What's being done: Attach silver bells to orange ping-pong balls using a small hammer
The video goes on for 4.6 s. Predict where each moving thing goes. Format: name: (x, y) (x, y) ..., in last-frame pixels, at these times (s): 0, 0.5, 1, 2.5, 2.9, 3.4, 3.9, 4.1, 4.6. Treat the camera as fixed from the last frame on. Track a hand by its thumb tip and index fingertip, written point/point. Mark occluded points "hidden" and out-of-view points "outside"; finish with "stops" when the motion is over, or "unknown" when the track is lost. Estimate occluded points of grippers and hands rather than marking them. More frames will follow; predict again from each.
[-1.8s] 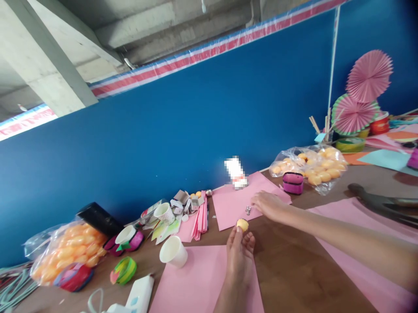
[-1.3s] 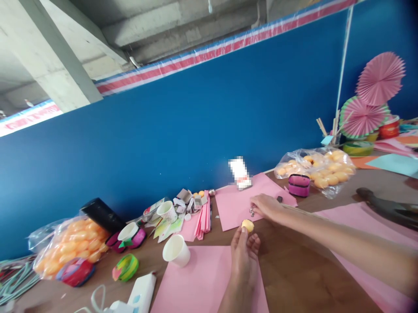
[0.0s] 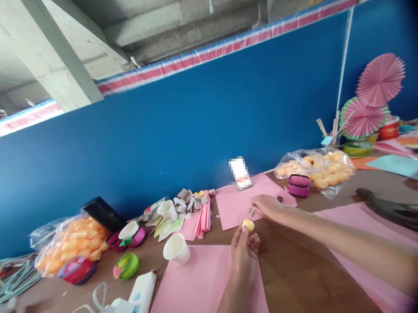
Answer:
orange ping-pong ball with silver cap: (248, 226) (248, 226) (248, 226) (269, 230) stops
left hand: (246, 226)/(244, 225) (247, 226)/(244, 225) (247, 227)/(244, 225) (238, 284)/(232, 261) (223, 307)/(209, 268) (222, 288)/(209, 257) outside/(174, 289) (192, 312)/(174, 288) (220, 244)/(215, 225)
right hand: (254, 207)/(254, 208) (256, 207)/(255, 209) (260, 204)/(256, 207) (274, 237)/(266, 225) stops

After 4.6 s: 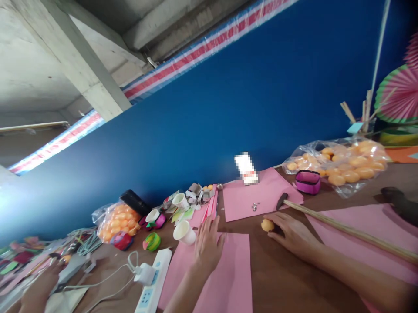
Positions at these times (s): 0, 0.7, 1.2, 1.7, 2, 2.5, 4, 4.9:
orange ping-pong ball with silver cap: (268, 225) (266, 224) (266, 224) (266, 223) (266, 223) (266, 224) (266, 224) (287, 219)
large silver bell shell: (220, 187) hidden hidden hidden hidden (225, 189) (231, 196) (233, 199)
left hand: (221, 233)/(217, 217) (219, 187)/(221, 184) (221, 187)/(223, 182) (226, 180)/(228, 186) (226, 180)/(228, 186) (219, 180)/(225, 184) (224, 187)/(232, 191) (227, 187)/(232, 196)
right hand: (273, 231)/(266, 220) (274, 232)/(264, 220) (273, 232)/(264, 220) (273, 231)/(264, 220) (273, 232)/(264, 220) (273, 231)/(264, 219) (271, 231)/(264, 219) (280, 201)/(282, 211)

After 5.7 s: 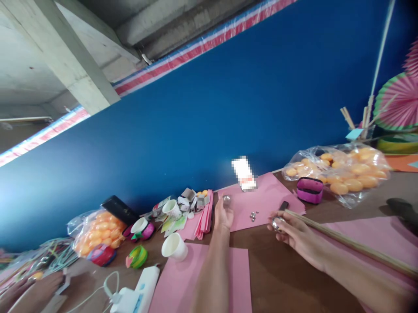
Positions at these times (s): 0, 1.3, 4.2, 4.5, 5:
orange ping-pong ball with silver cap: (277, 224) (269, 231) (250, 229) stops
large silver bell shell: (227, 201) hidden (215, 193) stops
left hand: (223, 195)/(225, 194) (270, 258)/(260, 226) (257, 234)/(250, 221) stops
right hand: (278, 219)/(273, 217) (270, 232)/(266, 231) (262, 199)/(259, 191) (310, 228)/(291, 215) (265, 215)/(262, 215)

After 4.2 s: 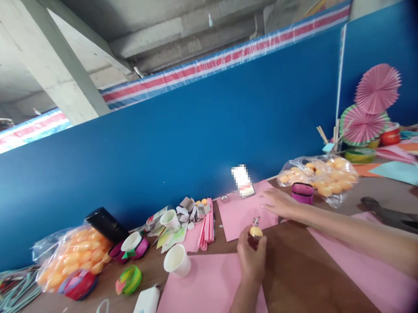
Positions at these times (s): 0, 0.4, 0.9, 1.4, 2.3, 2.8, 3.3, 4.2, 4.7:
orange ping-pong ball with silver cap: (256, 233) (256, 234) (256, 234) (246, 231) (240, 230) (247, 230) (247, 230) (254, 230) (254, 231)
left hand: (264, 237)/(254, 225) (262, 239)/(253, 224) (262, 239)/(253, 225) (253, 233)/(243, 223) (245, 229)/(238, 224) (254, 233)/(243, 221) (254, 233)/(241, 220) (258, 234)/(249, 222) (259, 234)/(250, 222)
right hand: (263, 204)/(259, 196) (308, 228)/(289, 217) (268, 219)/(265, 220) (229, 209)/(226, 209) (221, 200)/(221, 193) (262, 214)/(260, 215) (261, 216)/(258, 215) unknown

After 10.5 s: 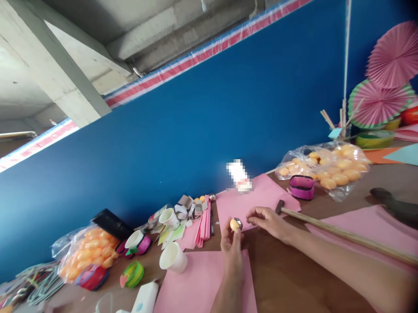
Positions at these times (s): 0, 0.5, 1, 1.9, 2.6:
left hand: (237, 227)/(230, 218) (240, 228)/(232, 219) (241, 228)/(237, 222) (246, 230)/(236, 220) (246, 231)/(237, 220)
right hand: (248, 219)/(248, 219) (248, 224)/(249, 224) (247, 225)/(248, 228) stops

